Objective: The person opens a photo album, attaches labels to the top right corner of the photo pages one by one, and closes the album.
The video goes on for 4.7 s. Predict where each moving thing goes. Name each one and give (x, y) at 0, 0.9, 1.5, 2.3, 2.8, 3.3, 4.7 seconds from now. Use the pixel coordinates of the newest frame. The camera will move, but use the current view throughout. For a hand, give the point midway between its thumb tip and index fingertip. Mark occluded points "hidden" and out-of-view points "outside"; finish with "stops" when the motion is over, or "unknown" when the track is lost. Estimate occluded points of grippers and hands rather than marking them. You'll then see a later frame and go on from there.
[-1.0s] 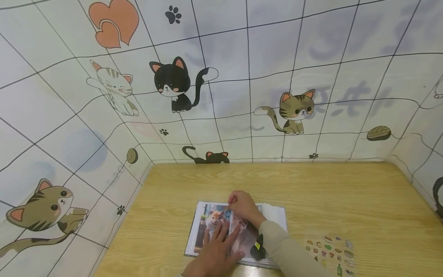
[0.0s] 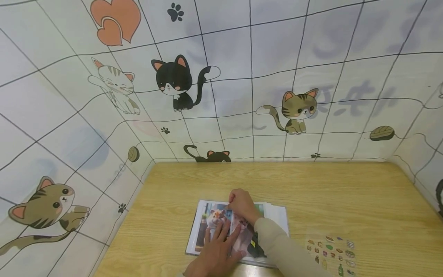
right hand: (231, 206) (233, 205) (232, 203) (235, 199) (234, 199) (240, 198) (271, 213)

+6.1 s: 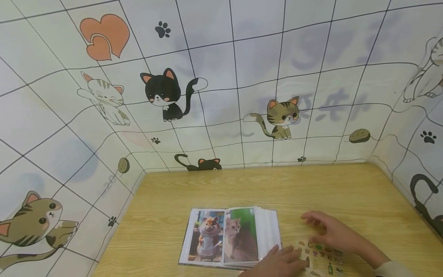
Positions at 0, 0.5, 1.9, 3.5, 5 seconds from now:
clear sticker sheet: (321, 256) (321, 256) (321, 258) (323, 256) (311, 260)
left hand: (310, 275) outside outside (313, 268) (292, 227)

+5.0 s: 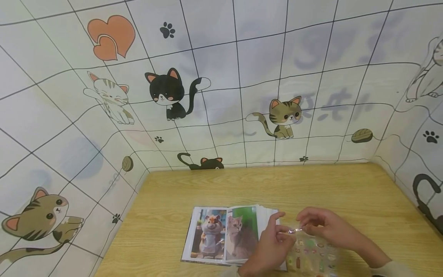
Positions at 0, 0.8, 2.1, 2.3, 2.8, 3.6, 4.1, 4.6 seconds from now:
clear sticker sheet: (311, 252) (307, 254) (305, 255) (304, 255) (303, 256) (301, 257) (301, 253) (305, 250)
small reddish-brown food sticker: hidden hidden hidden hidden (302, 236) (308, 233) (309, 227) (309, 224)
right hand: (304, 225) (300, 228) (302, 232) (302, 234) (303, 237) (309, 230) (312, 225) (312, 225)

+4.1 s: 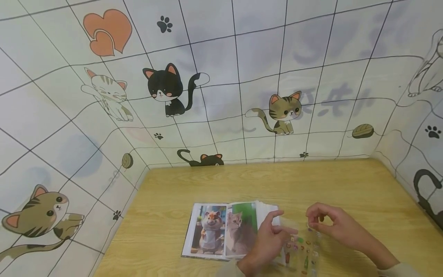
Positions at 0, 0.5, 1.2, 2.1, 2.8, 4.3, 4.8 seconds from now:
clear sticker sheet: (300, 249) (304, 245) (306, 242) (309, 243) (318, 238) stops
small reddish-brown food sticker: (309, 223) (308, 220) (308, 219) (310, 220) (308, 219) (282, 214) (271, 212)
left hand: (289, 222) (288, 218) (292, 217) (295, 217) (289, 213) (254, 226) (260, 233)
right hand: (311, 222) (312, 221) (313, 221) (314, 222) (312, 222) (285, 214) (274, 211)

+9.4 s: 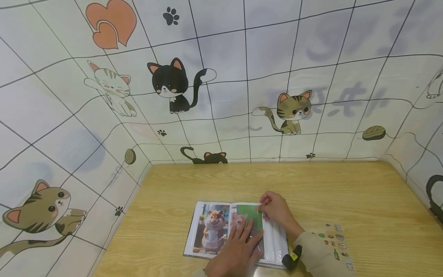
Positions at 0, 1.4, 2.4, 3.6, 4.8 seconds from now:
left hand: (266, 241) (266, 242) (238, 229) (194, 215) (194, 212)
right hand: (262, 206) (269, 209) (273, 229) stops

